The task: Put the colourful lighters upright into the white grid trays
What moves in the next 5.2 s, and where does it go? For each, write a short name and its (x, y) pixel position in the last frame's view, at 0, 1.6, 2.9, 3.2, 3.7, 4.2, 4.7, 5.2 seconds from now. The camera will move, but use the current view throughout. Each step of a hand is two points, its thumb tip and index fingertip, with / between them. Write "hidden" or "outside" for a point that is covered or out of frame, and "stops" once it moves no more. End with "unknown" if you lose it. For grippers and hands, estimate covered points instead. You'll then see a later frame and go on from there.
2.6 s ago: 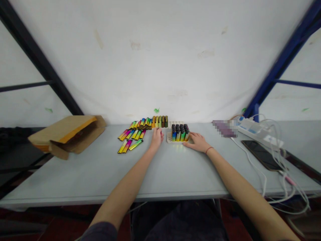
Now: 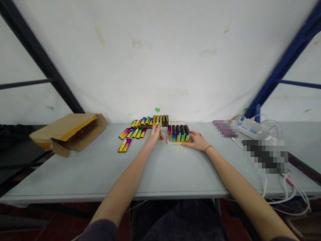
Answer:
green and gold lighter: (160, 133) hidden (169, 131) stops
magenta and gold lighter: (127, 145) (127, 145) (127, 145) (132, 146) (151, 139) (159, 133) (156, 131) (160, 132)
yellow gold lighter: (122, 145) (122, 145) hidden (126, 149) (147, 146) (146, 143) (146, 140) (146, 136)

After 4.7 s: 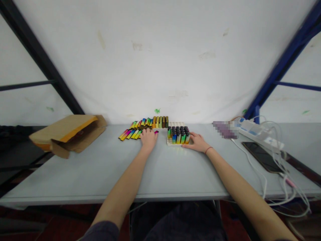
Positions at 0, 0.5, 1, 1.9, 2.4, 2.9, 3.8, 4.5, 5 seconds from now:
magenta and gold lighter: (156, 133) (160, 133) (155, 132) (163, 132) (167, 132) (170, 135) stops
yellow gold lighter: (146, 141) (146, 138) (146, 138) (146, 138) (146, 138) (146, 138) (152, 135) (157, 133) (156, 134)
left hand: (157, 132)/(155, 133) (159, 124)/(160, 129) (153, 127)/(156, 133) unknown

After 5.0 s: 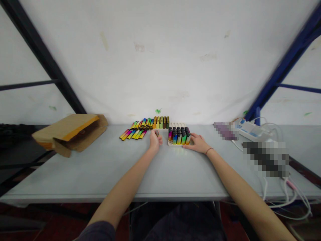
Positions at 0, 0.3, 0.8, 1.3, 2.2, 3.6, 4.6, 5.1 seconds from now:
yellow gold lighter: (157, 134) (158, 134) (157, 133) (164, 128) (170, 135) (170, 138) stops
pink and gold lighter: (143, 135) (143, 135) (143, 135) (143, 135) (143, 135) (158, 134) (159, 134) (155, 131)
left hand: (155, 129)/(159, 133) (153, 125)/(159, 130) (155, 129)/(158, 133) (167, 127)/(165, 129) (171, 137)/(171, 132) (157, 126)/(160, 130) (157, 126)/(161, 131) (154, 126)/(157, 133)

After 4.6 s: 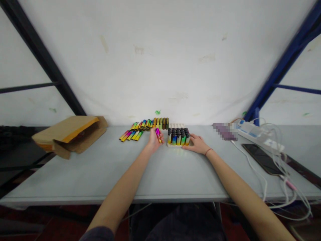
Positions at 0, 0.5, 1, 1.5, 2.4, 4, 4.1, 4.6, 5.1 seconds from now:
white grid tray filled with lighters: (179, 142) (179, 142) (179, 142) (179, 142) (179, 142) (189, 136) (187, 133) (179, 127) (179, 127)
white grid tray: (177, 125) (177, 125) (177, 125) (177, 125) (177, 125) (169, 141) stops
pink and gold lighter: (159, 135) (155, 132) (155, 130) (170, 138) (170, 140) (182, 135) (181, 132) (171, 125) (172, 125)
left hand: (157, 128)/(160, 132) (154, 128)/(156, 134) (156, 122)/(158, 130) (170, 139)/(171, 136) (163, 132)/(165, 131) (170, 149)/(170, 148) stops
right hand: (182, 147)/(185, 140) (182, 148)/(185, 141) (182, 148)/(185, 140) (182, 148)/(186, 141) (183, 148)/(185, 139) (188, 141)/(193, 134) (186, 139)/(191, 129) (177, 132)/(185, 122) (177, 130)/(188, 119)

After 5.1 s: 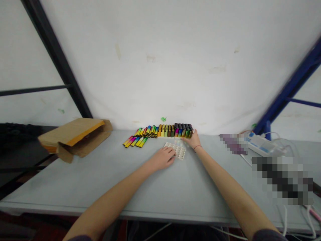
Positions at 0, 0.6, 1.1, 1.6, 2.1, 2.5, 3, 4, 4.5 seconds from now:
white grid tray: (175, 151) (173, 150) (174, 150) (175, 150) (174, 151) (174, 151) (174, 152) (174, 157) (173, 157)
green and gold lighter: (143, 142) (145, 141) (153, 139) (157, 144) (156, 143) (156, 143) (169, 144) (179, 145) (178, 145)
left hand: (173, 158)/(175, 157) (145, 142)/(144, 142) (157, 139)/(155, 141) (157, 138)/(157, 146) (155, 137)/(157, 145) (155, 138)/(156, 145) (171, 138)/(171, 141) (177, 141)/(178, 139) (176, 142)/(177, 141)
right hand: (182, 138)/(193, 127) (181, 160)/(182, 148) (178, 160)/(183, 150) (182, 158)/(183, 150) (182, 159)/(183, 149) (181, 159)/(183, 148) (181, 159)/(182, 150) (178, 160)/(182, 157) (178, 161)/(181, 160)

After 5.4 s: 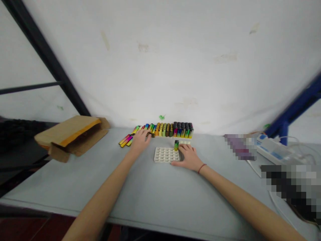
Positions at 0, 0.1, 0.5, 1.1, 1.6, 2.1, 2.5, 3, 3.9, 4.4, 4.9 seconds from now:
yellow gold lighter: (141, 143) (141, 144) (143, 144) (150, 141) (152, 137) (153, 136) (153, 138) (149, 140) (179, 144) (184, 146) (185, 147)
blue and gold lighter: (130, 141) (133, 137) (140, 144) (144, 139) (141, 143) stops
pink and gold lighter: (126, 141) (128, 142) (134, 143) (139, 139) (138, 141) stops
orange and gold lighter: (123, 141) (125, 141) (131, 144) (134, 141) stops
left hand: (150, 135)/(152, 132) (139, 135)/(136, 129) (140, 148)/(139, 142) (154, 146)/(154, 145) (154, 140)/(156, 142) (152, 128)/(155, 133) (152, 133)/(154, 141) (147, 133)/(151, 142) (180, 146)/(181, 144) (185, 148)/(187, 145) (162, 139)/(162, 135)
right hand: (171, 164)/(175, 150) (171, 164)/(175, 150) (172, 166)/(175, 152) (174, 167)/(179, 152) (174, 165)/(178, 151) (173, 164)/(178, 149) (177, 161)/(183, 149) stops

